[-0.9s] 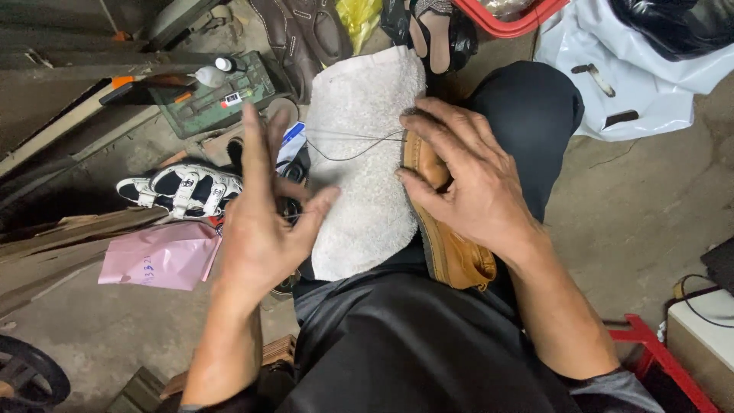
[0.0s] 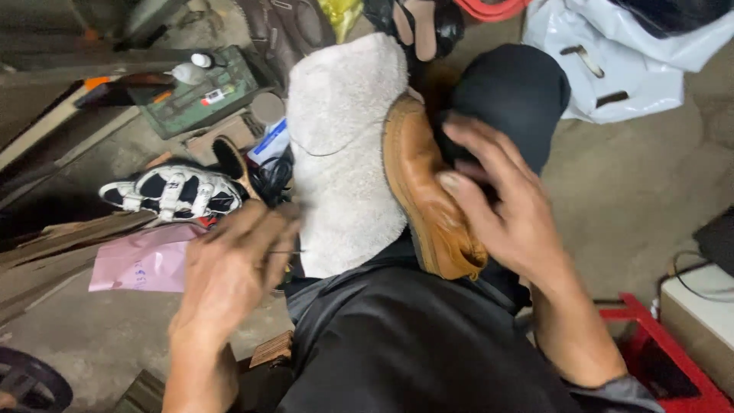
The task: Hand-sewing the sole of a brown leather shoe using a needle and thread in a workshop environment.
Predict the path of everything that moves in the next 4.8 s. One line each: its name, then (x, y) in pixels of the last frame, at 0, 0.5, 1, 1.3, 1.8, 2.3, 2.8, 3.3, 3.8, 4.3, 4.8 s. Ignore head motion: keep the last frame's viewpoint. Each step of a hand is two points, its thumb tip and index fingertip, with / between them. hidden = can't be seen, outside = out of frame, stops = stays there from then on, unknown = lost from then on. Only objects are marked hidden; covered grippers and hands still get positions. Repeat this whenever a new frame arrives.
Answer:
tan leather shoe: (430, 193) (440, 205) (444, 213) (435, 213) (442, 213) (430, 231) (435, 227) (450, 223) (443, 222) (432, 202) (432, 202)
wooden-handled stitching awl: (273, 251) (338, 248) (409, 244) (404, 239) (374, 214) (317, 173) (306, 184) (338, 195) (338, 187) (104, 278) (132, 208)
dark sewing thread: (333, 151) (337, 153) (340, 151) (337, 152) (339, 144) (359, 135) (375, 141) (399, 153) (396, 154) (332, 151) (322, 144)
left hand: (294, 231)/(298, 215) (378, 261)/(383, 250) (447, 226)/(456, 202) (438, 245)/(435, 208) (424, 205)/(430, 203) (346, 146)/(323, 188) (355, 160)/(354, 159) (358, 171)/(377, 178) (379, 168)/(380, 171) (8, 244)/(43, 270) (138, 180)/(135, 220)
right hand: (448, 179)/(444, 131) (490, 263)/(484, 256) (485, 277)/(484, 251) (506, 279)/(506, 294) (550, 294)/(550, 289) (368, 184)/(372, 99) (389, 190)/(389, 103) (411, 196)/(415, 108) (402, 201)/(405, 105) (487, 252)/(496, 222) (487, 255)/(500, 256)

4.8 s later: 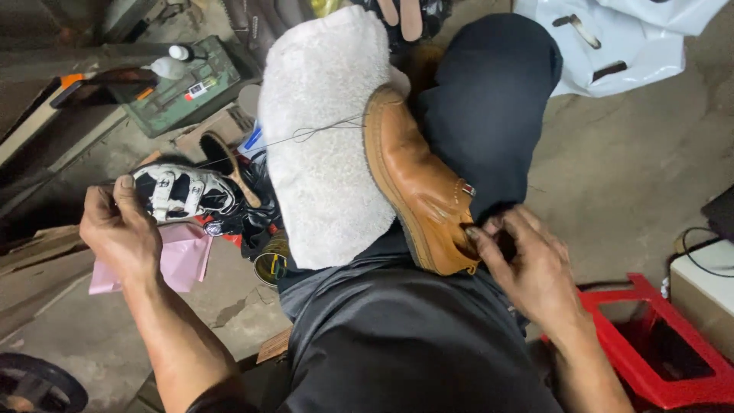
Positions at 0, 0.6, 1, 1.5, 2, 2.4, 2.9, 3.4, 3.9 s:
tan leather shoe: (417, 184) (417, 184) (417, 184) (417, 184) (418, 178) (421, 177) (417, 187) (404, 196) (404, 175)
wooden-handled stitching awl: (115, 206) (155, 198) (174, 170) (318, 168) (327, 168) (345, 168) (344, 173) (307, 198) (316, 180)
dark sewing thread: (307, 133) (314, 134) (322, 121) (289, 135) (286, 144) (296, 145) (295, 144) (284, 153) (275, 160)
left hand: (119, 178)/(119, 218) (172, 176)/(172, 194) (188, 144)/(167, 125) (342, 147)/(350, 134) (350, 137)/(360, 127) (357, 133)/(369, 122) (356, 140)/(368, 133) (333, 166)/(342, 155) (339, 149)/(348, 139)
right hand: (478, 237)/(491, 237) (486, 219)/(495, 240) (528, 249)/(536, 233) (462, 236)/(465, 220) (474, 220)/(468, 204) (465, 222)/(440, 207) (467, 237)/(447, 218) (410, 221)/(394, 198) (432, 190)/(425, 178)

